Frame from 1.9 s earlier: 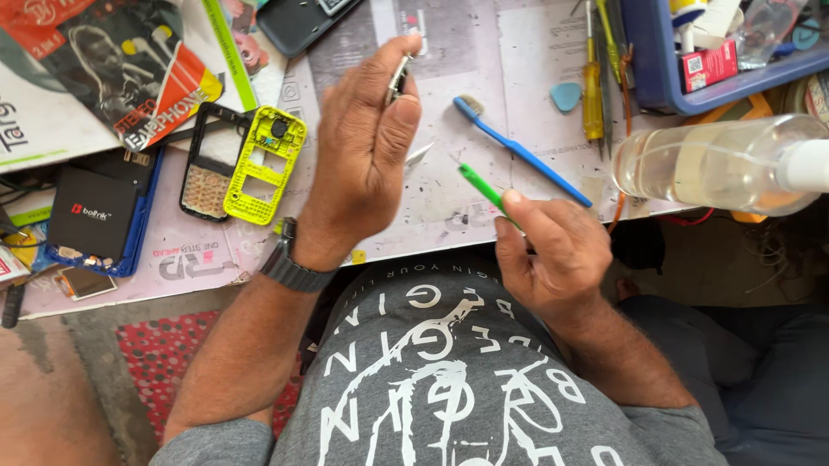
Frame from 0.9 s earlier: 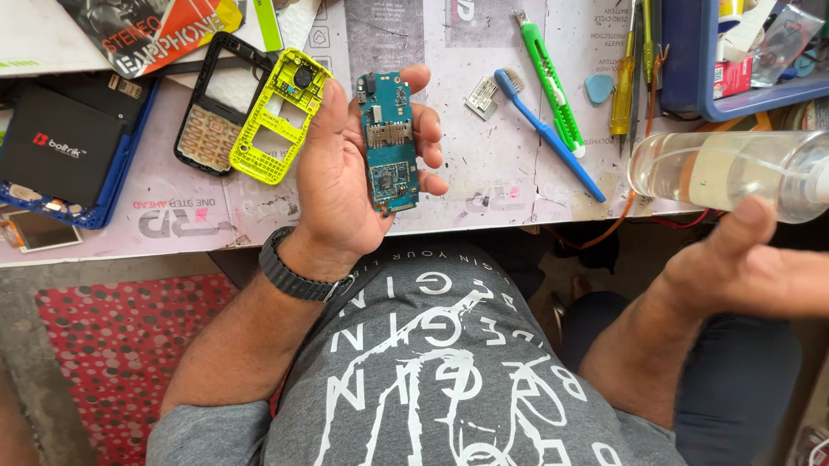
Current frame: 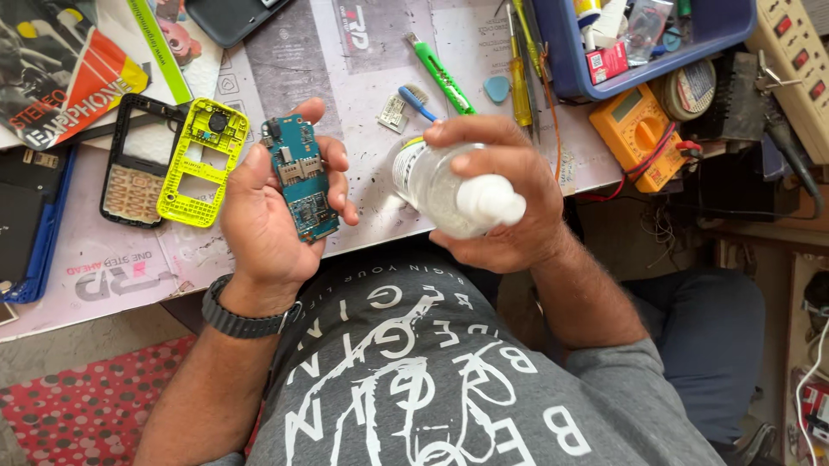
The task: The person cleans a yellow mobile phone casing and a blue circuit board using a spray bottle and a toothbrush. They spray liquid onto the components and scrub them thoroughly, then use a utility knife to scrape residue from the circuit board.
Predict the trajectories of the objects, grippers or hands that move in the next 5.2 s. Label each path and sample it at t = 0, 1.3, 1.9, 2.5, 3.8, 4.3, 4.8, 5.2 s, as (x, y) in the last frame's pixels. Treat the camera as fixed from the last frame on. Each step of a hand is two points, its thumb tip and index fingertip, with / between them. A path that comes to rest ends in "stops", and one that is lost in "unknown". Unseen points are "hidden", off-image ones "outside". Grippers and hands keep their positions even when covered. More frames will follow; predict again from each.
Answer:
blue circuit board: (299, 177) (299, 190) (327, 198) (332, 211) (318, 194) (318, 185) (313, 190) (323, 189)
clear spray bottle: (453, 185) (433, 211) (486, 263) (429, 219) (431, 255) (425, 246) (430, 233) (450, 247)
left hand: (251, 146)/(316, 113) (249, 147)/(321, 103) (283, 156)/(343, 113) (299, 169)/(365, 134) (272, 133)/(347, 100) (269, 127)/(340, 90) (267, 137)/(331, 98) (277, 147)/(340, 112)
right hand: (432, 240)/(465, 161) (389, 248)/(475, 149) (528, 259)/(458, 128) (415, 239)/(398, 166) (415, 279)/(390, 209) (405, 267)/(391, 198) (408, 249)/(399, 190) (422, 271)/(439, 205)

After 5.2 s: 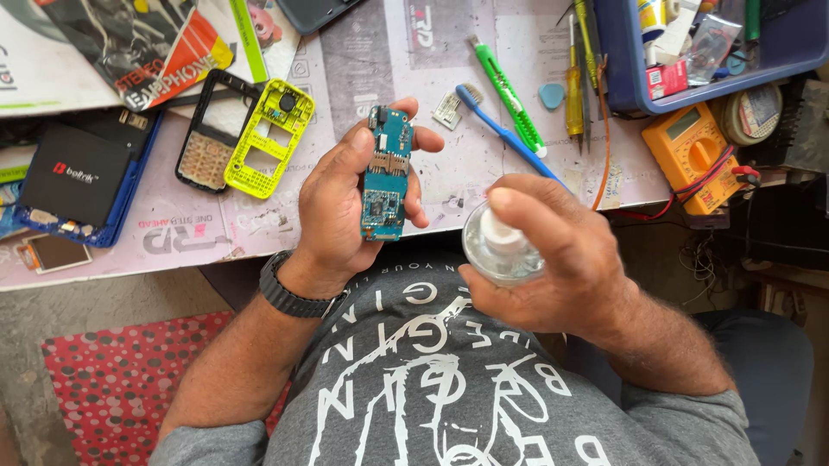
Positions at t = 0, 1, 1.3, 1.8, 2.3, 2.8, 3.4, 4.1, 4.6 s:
blue circuit board: (387, 173) (374, 166) (358, 155) (372, 168) (385, 186) (386, 185) (365, 172) (357, 150) (378, 155)
clear spray bottle: (503, 242) (726, 158) (714, 162) stops
blue toothbrush: (510, 138) (510, 138) (515, 135) (480, 174) (454, 192) (476, 182) (502, 181) (472, 172) (747, 282)
left hand: (355, 128)/(412, 104) (336, 124)/(394, 113) (315, 112)/(380, 98) (315, 108)/(397, 97) (329, 110)/(426, 123) (336, 112)/(432, 126) (336, 118)/(393, 108) (352, 118)/(384, 91) (401, 150)/(394, 105)
right hand: (471, 263)/(508, 194) (678, 157)/outside (565, 179)/(586, 174) (529, 211)/(525, 197) (508, 209)/(496, 184) (514, 212)/(510, 185) (624, 215)/(692, 217) (476, 201)/(492, 178) (681, 274)/(727, 262)

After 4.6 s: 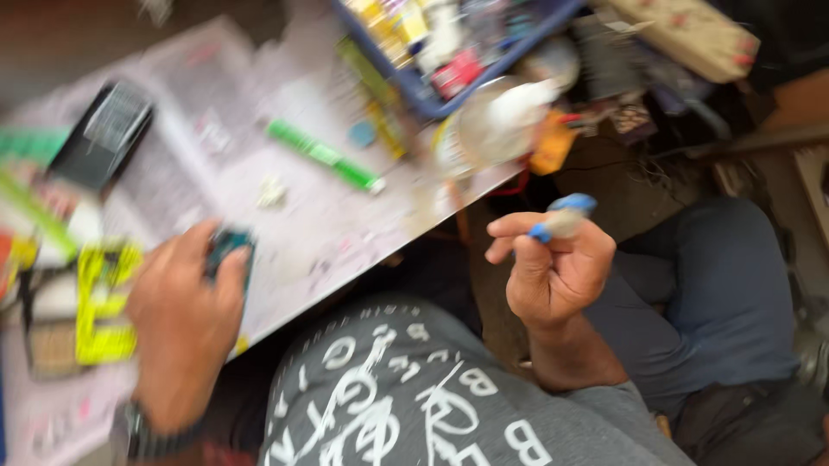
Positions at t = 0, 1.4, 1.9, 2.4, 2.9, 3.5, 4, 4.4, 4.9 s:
blue circuit board: (231, 256) (208, 257) (208, 257) (233, 255) (255, 253) (222, 286) (232, 325) (238, 330) (242, 326)
blue toothbrush: (554, 224) (476, 192) (484, 184) (506, 225) (355, 247) (332, 251) (337, 243) (345, 250) (357, 238)
left hand: (242, 244)/(215, 213) (499, 87)/(507, 94) (497, 91)/(502, 94) (327, 162)/(304, 120) (277, 284)/(222, 254) (231, 299)/(238, 248) (190, 300)/(257, 251) (190, 302)/(272, 259) (176, 292)/(271, 253)
right hand: (522, 234)/(547, 208) (473, 219)/(498, 163) (489, 203)/(512, 143) (486, 256)/(512, 197) (365, 282)/(344, 238) (348, 276)/(310, 257) (365, 262)/(310, 261) (366, 267)/(313, 266) (365, 255)/(318, 248)

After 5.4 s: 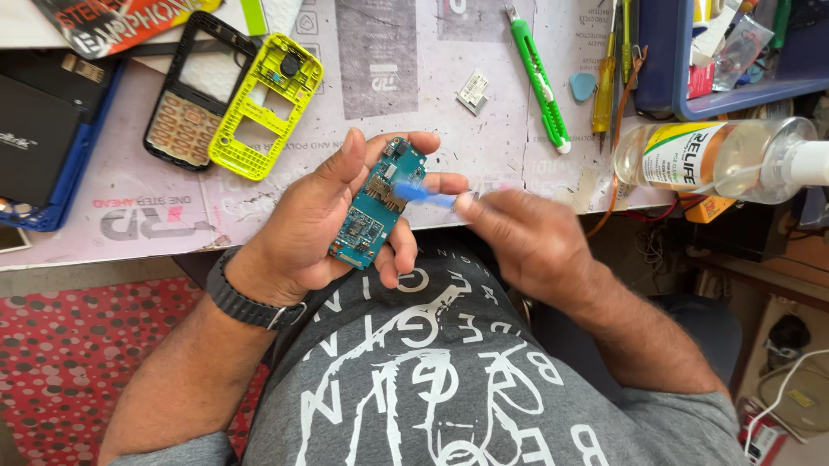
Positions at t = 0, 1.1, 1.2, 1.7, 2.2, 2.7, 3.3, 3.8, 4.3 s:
blue circuit board: (378, 203) (379, 185) (381, 192) (368, 171) (387, 155) (380, 163) (371, 146) (368, 138) (377, 137)
clear spray bottle: (720, 159) (720, 159) (720, 159) (720, 159) (790, 141) (608, 272) (518, 206) (539, 199) (546, 183)
blue toothbrush: (443, 199) (444, 164) (456, 163) (480, 140) (532, 94) stops
left hand: (337, 122)/(433, 141) (311, 107)/(425, 121) (318, 110)/(426, 121) (301, 98)/(397, 96) (344, 98)/(410, 80) (310, 97)/(412, 67) (286, 77)/(400, 44) (285, 69)/(398, 38) (290, 68)/(406, 37)
right hand: (493, 210)/(468, 182) (476, 203)/(470, 173) (482, 198)/(475, 170) (514, 182)/(523, 157) (768, 142)/outside (663, 320)/(695, 209) (466, 234)/(600, 169) (525, 254)/(595, 172) (490, 214)/(662, 147)

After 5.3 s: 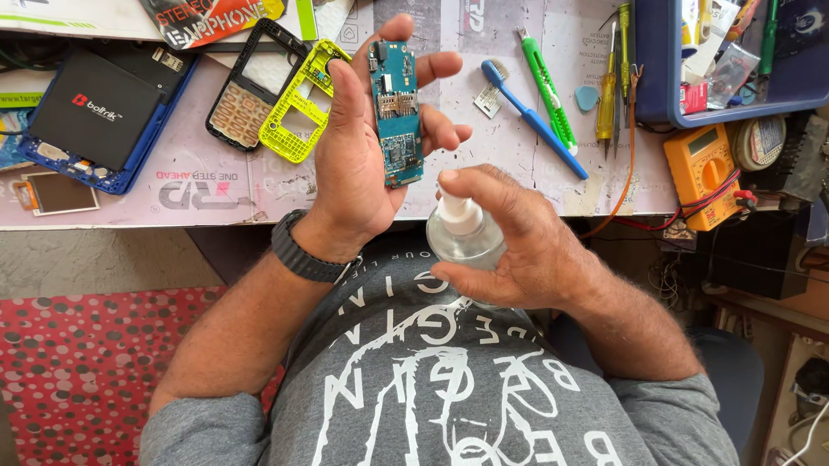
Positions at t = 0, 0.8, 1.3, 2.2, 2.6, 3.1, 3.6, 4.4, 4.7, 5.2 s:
blue circuit board: (395, 114) (401, 130) (411, 140) (411, 143) (418, 147) (396, 157) (397, 152) (409, 154) stops
clear spray bottle: (464, 233) (476, 225) (491, 208) (761, 208) (741, 181) (710, 177) stops
blue toothbrush: (534, 119) (534, 119) (534, 119) (534, 119) (534, 119) (531, 119) (428, 206) (431, 212) (420, 219) (452, 191)
left hand: (317, 45)/(414, 6) (326, 74)/(411, 28) (346, 85)/(426, 39) (373, 106)/(412, 81) (370, 98)/(424, 85) (329, 99)/(416, 89) (337, 98)/(416, 80) (346, 92)/(434, 94) (359, 95)/(432, 92) (385, 105)/(434, 93)
right hand: (440, 272)/(448, 175) (445, 244)/(472, 152) (460, 212)/(507, 118) (751, 174)/outside (735, 172)/outside (537, 143)/(553, 133) (467, 223)/(451, 201) (465, 235)/(447, 212) (467, 236)/(448, 213) (477, 215)/(468, 190)

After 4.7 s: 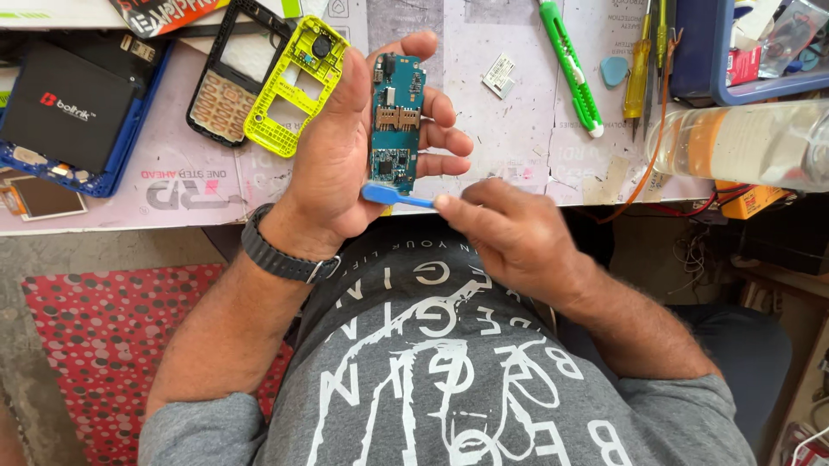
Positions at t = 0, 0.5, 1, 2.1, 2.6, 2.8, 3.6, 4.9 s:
blue circuit board: (396, 126) (396, 129) (399, 132) (406, 152) (402, 162) (401, 162) (404, 144) (413, 137)
blue toothbrush: (414, 201) (450, 168) (445, 188) (451, 151) (451, 149) (467, 137) (492, 148) (467, 149)
left hand: (333, 60)/(426, 51) (365, 71)/(427, 52) (351, 64)/(433, 45) (416, 163)/(443, 75) (414, 191)/(451, 88) (410, 195)/(449, 91) (408, 187)/(433, 86) (397, 176)/(429, 89)
right hand: (469, 217)/(446, 193) (480, 193)/(468, 167) (492, 199)/(472, 179) (508, 178)/(489, 145) (504, 185)/(478, 150) (511, 175)/(487, 144) (536, 182)/(524, 150) (514, 183)/(495, 150)

